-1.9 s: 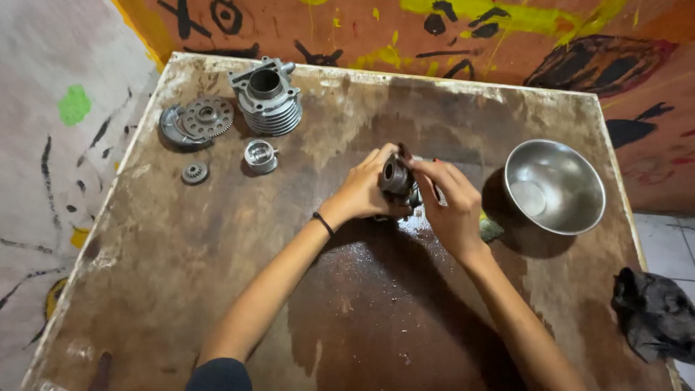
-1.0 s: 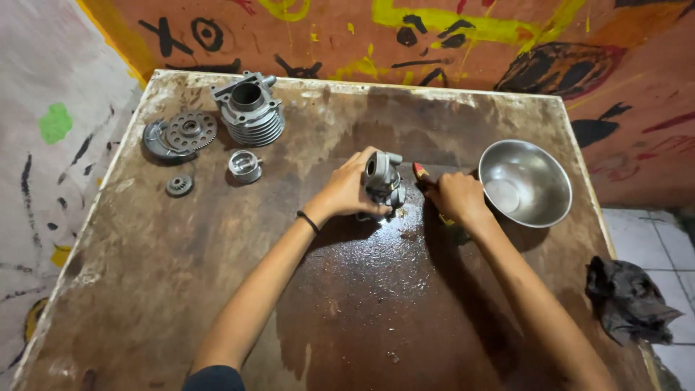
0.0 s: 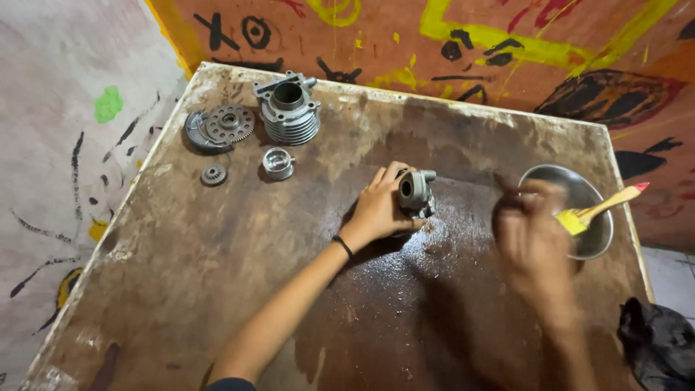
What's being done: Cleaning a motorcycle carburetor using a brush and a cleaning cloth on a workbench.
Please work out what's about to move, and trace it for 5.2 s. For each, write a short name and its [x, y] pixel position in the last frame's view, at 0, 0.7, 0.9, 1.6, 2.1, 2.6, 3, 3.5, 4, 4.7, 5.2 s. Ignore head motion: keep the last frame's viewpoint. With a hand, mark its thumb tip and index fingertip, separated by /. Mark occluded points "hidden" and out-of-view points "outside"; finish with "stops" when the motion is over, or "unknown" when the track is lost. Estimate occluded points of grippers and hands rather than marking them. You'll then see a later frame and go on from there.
grey metal carburetor: [415, 200] [410, 210] [413, 207] [409, 204] [405, 197] [407, 197] [404, 197] [409, 198] [407, 198] [405, 190] [402, 189]
dark folded abrasive cloth: [508, 191] [417, 177] [421, 182] [427, 174] [427, 180] [423, 155] [426, 160] [427, 157] [430, 154] [429, 166] [425, 160]
left hand: [427, 227]/[420, 184] [427, 210]/[422, 190] [430, 209]/[421, 185] [429, 203]/[418, 183] [425, 199]/[426, 180] [424, 198]/[417, 178] [421, 201]/[416, 184] [427, 198]/[418, 174] [424, 199]/[417, 164] [425, 193]/[420, 173] [421, 190]/[419, 170]
right hand: [520, 210]/[531, 187] [425, 202]/[423, 173] [432, 210]/[426, 180] [439, 212]/[425, 173] [433, 216]/[428, 183] [429, 189]/[416, 153] [426, 199]/[417, 155] [427, 185]/[417, 154] [434, 184]/[421, 152] [427, 197]/[420, 166] [430, 190]/[420, 157]

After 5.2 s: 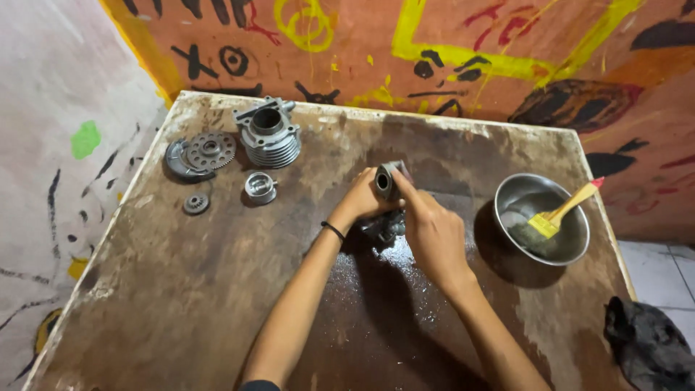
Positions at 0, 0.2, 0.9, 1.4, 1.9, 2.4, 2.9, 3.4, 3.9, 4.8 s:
grey metal carburetor: [386, 203] [386, 204] [388, 206] [393, 207] [394, 215] [393, 219] [396, 212] [393, 212] [388, 211] [389, 207]
dark folded abrasive cloth: [403, 175] [402, 174] [400, 171] [403, 167] [390, 178] [385, 184] [389, 164] [389, 169] [405, 174] [406, 170]
left hand: [404, 202]/[401, 183] [401, 202]/[401, 179] [410, 205]/[401, 181] [412, 205]/[399, 178] [409, 209]/[404, 185] [408, 218]/[409, 190] [413, 213]/[399, 195] [407, 213]/[395, 193] [400, 199]/[395, 187] [406, 207]/[399, 184]
right hand: [411, 204]/[397, 173] [406, 206]/[395, 174] [407, 200]/[393, 171] [410, 198]/[395, 168] [403, 208]/[385, 183] [401, 210]/[383, 188] [410, 192]/[392, 167] [405, 196]/[390, 174] [402, 211]/[400, 168] [408, 206]/[403, 164]

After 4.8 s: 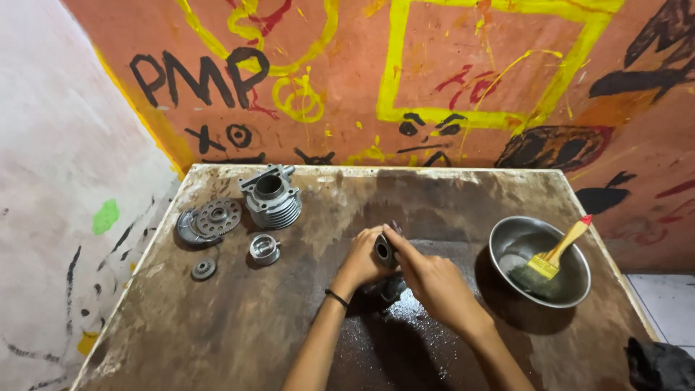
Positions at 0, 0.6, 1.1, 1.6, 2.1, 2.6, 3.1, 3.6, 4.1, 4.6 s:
right hand: [401, 265]/[391, 226] [409, 276]/[397, 239] [403, 260]/[389, 226] [401, 274]/[384, 243] [403, 268]/[390, 235] [406, 256]/[393, 225] [407, 250]/[394, 222] [405, 252]/[390, 227] [404, 268]/[388, 241] [399, 272]/[386, 241]

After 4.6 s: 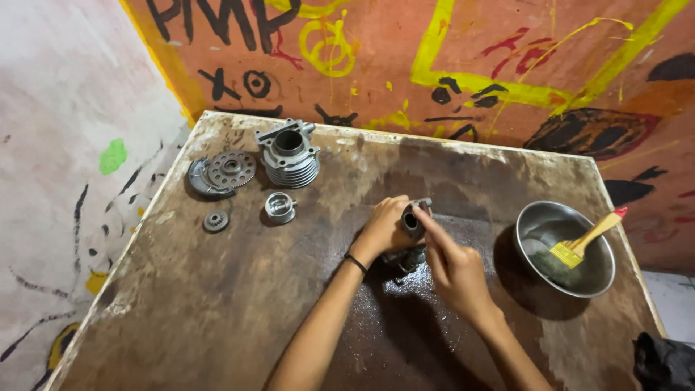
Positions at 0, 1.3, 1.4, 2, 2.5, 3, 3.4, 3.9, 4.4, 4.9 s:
dark folded abrasive cloth: [424, 211] [489, 203] [489, 203] [433, 216] [414, 209] [414, 208] [410, 212] [415, 211] [412, 223] [422, 216]
right hand: [427, 242]/[419, 209] [507, 206]/[495, 200] [499, 199]/[489, 196] [425, 221]/[430, 201] [405, 250]/[419, 204] [407, 236]/[417, 199] [421, 226]/[420, 213] [415, 233]/[417, 215] [416, 237]/[412, 209] [438, 232]/[421, 204]

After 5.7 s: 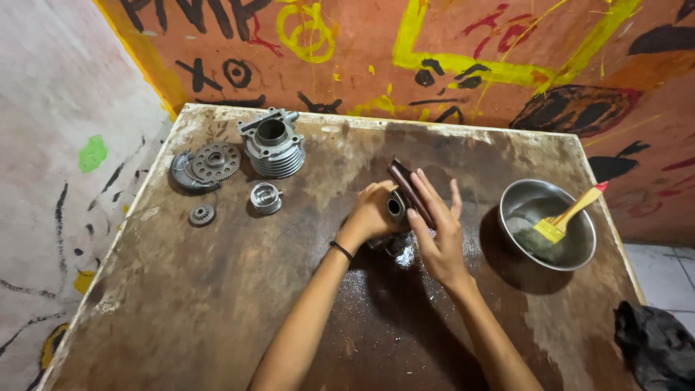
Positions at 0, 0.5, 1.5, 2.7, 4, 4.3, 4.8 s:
grey metal carburetor: [396, 218] [393, 218] [399, 219] [393, 208] [392, 197] stops
dark folded abrasive cloth: [410, 191] [396, 185] [408, 187] [411, 179] [419, 179] stops
left hand: [415, 223]/[407, 188] [407, 216]/[403, 198] [419, 227]/[408, 196] [413, 214]/[408, 190] [411, 190]/[407, 177] [407, 190]/[403, 173] [410, 192]/[408, 178]
right hand: [410, 211]/[414, 177] [405, 215]/[389, 193] [437, 208]/[407, 192] [396, 231]/[408, 187] [379, 236]/[410, 184] [374, 242]/[407, 191] [377, 233]/[410, 184]

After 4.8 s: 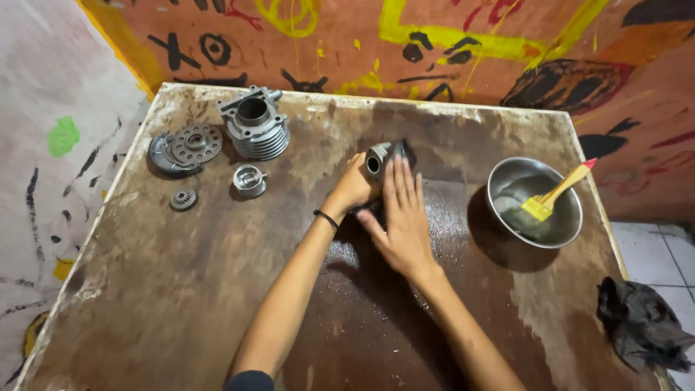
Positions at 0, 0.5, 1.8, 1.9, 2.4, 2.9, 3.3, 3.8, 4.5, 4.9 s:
grey metal carburetor: [375, 180] [376, 184] [382, 193] [382, 195] [381, 195] [377, 200] [381, 197] stops
dark folded abrasive cloth: [400, 157] [382, 137] [382, 152] [381, 150] [387, 165] [384, 174] [394, 149] [380, 158] [378, 156] [391, 164]
left hand: [394, 171]/[393, 157] [394, 176]/[388, 151] [404, 192]/[392, 168] [404, 194]/[392, 168] [395, 195]/[387, 170] [393, 194]/[385, 170] [398, 198]/[388, 175] [404, 199]/[394, 174] [405, 192]/[395, 173] [390, 187]/[386, 170]
right hand: [359, 212]/[393, 162] [367, 185]/[378, 138] [397, 175]/[386, 158] [397, 170]/[385, 153] [402, 191]/[393, 172] [390, 204]/[386, 180] [396, 170]/[389, 151] [392, 167]/[382, 158] [395, 179]/[383, 163] [398, 197]/[392, 173]

